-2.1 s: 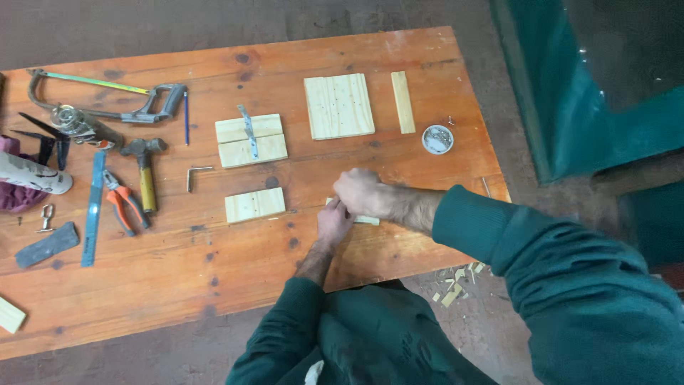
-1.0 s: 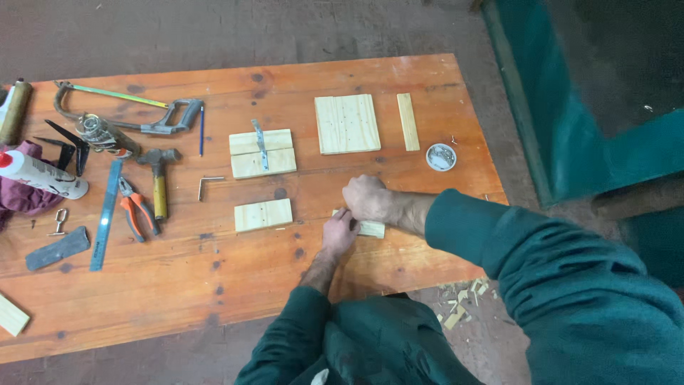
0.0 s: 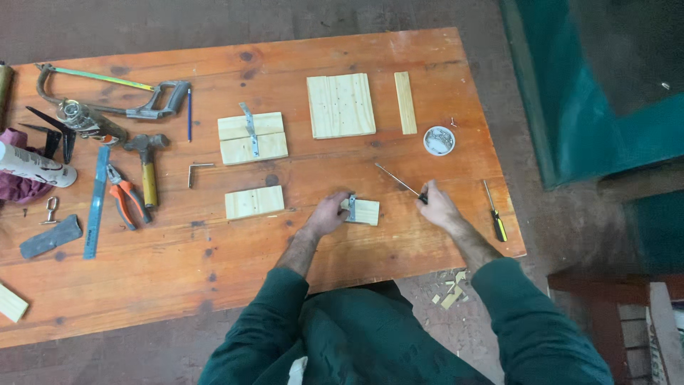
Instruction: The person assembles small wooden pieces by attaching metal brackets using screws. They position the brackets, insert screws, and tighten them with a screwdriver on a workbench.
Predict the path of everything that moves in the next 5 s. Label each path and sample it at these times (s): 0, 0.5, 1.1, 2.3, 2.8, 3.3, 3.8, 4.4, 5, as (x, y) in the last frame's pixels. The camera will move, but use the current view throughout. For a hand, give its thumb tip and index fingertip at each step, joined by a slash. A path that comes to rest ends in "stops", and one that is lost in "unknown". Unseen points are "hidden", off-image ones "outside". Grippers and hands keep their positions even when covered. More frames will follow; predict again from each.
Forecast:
screwdriver with black and green handle: (413, 191) (406, 201) (403, 209) stops
left hand: (351, 212)/(355, 194) (356, 215)/(356, 198) (366, 194)/(376, 179) (419, 149)/(420, 151) (420, 153)/(420, 152) (426, 151)/(425, 150) (433, 150)/(427, 149) (337, 196)/(340, 189) (341, 215)/(343, 211)
right hand: (415, 202)/(422, 192) (405, 207)/(412, 199) (410, 202)/(417, 192) (436, 197)/(434, 194) (439, 197)/(437, 193) (437, 196)/(436, 193) (427, 187)/(426, 180) (374, 199)/(371, 185) (351, 209)/(350, 199)

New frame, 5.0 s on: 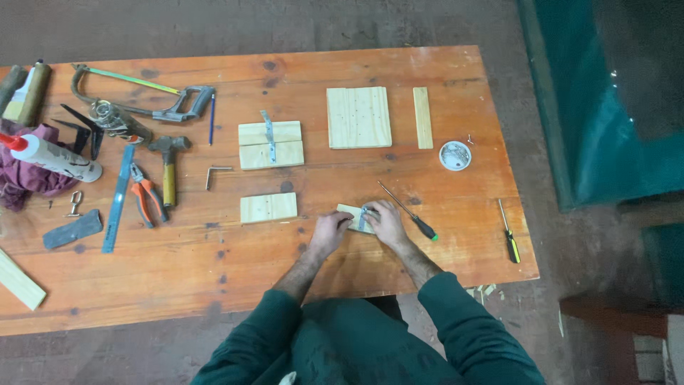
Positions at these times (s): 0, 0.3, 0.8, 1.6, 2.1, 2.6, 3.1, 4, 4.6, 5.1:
screwdriver with black and green handle: (413, 216) (413, 216) (413, 216) (413, 216) (410, 212) (424, 209) (386, 214) (378, 212) (376, 212) (366, 218)
left hand: (351, 220)/(354, 217) (353, 222)/(356, 218) (352, 224)/(358, 220) (358, 230)/(362, 224) (364, 229)/(368, 227) (366, 228)/(367, 214) (362, 228)/(360, 206) (363, 229)/(363, 215) stops
right hand: (363, 215)/(362, 205) (361, 218)/(362, 207) (360, 221)/(363, 205) (360, 221)/(361, 207) (410, 221)/(412, 206) (432, 217)/(429, 207) (396, 221)/(393, 212) (390, 217)/(387, 211) (386, 215)/(385, 210) (370, 212)/(372, 207)

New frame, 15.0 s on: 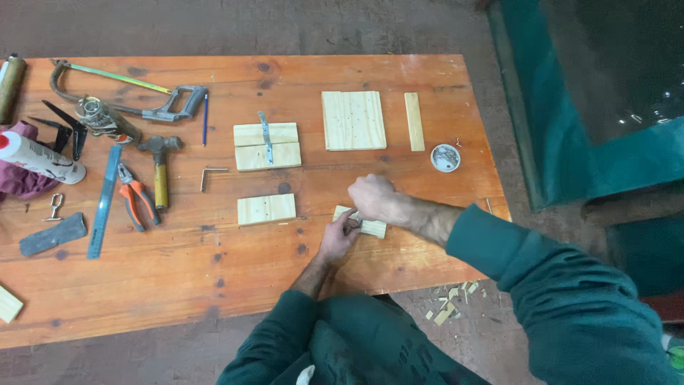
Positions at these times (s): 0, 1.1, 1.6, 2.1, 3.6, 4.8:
screwdriver with black and green handle: hidden (361, 216) (362, 216) (367, 214) (357, 212) (433, 218)
left hand: (359, 230)/(358, 208) (360, 228)/(358, 206) (358, 227)/(360, 208) (359, 228)/(361, 212) (357, 227)/(358, 211) (356, 231)/(362, 226)
right hand: (364, 210)/(364, 203) (375, 211)/(371, 209) (376, 204)/(374, 205) (364, 209)/(379, 198) (364, 204)/(368, 200) (429, 225)/(429, 219)

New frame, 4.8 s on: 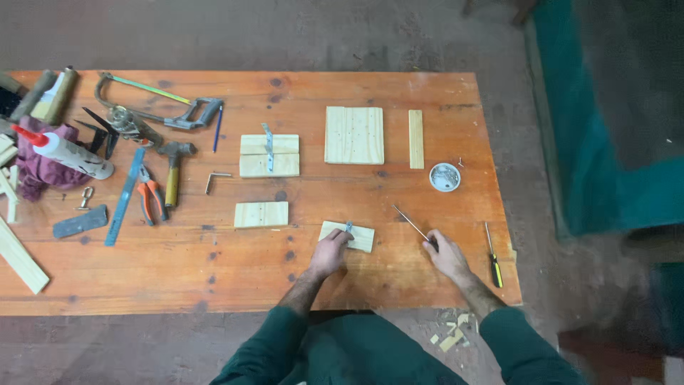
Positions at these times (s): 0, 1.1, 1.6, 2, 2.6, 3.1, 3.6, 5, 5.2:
small wooden block with metal bracket: (347, 236) (299, 215) (262, 185) stops
small wooden block with pilot holes: (262, 214) (262, 214) (258, 213) (261, 215) (254, 217) (266, 223) (323, 231) (373, 243) (373, 243)
metal L-shaped bracket: (214, 178) (214, 178) (214, 178) (214, 178) (213, 178) (220, 189) (304, 229) (369, 239) (367, 239)
left hand: (348, 243)/(354, 239) (294, 230)/(295, 227) (241, 228)/(238, 218) (251, 233)/(237, 198) (224, 203)/(215, 185) (223, 199)/(218, 187) (307, 226)/(310, 216) (370, 231)/(366, 230) (370, 232)/(367, 232)
right hand: (424, 244)/(425, 238) (316, 230)/(311, 204) (277, 199)/(273, 174) (277, 201)/(274, 175) (258, 236)/(258, 209) (273, 236)/(274, 207) (332, 247)/(331, 219) (373, 258)/(374, 229) (372, 259)/(374, 230)

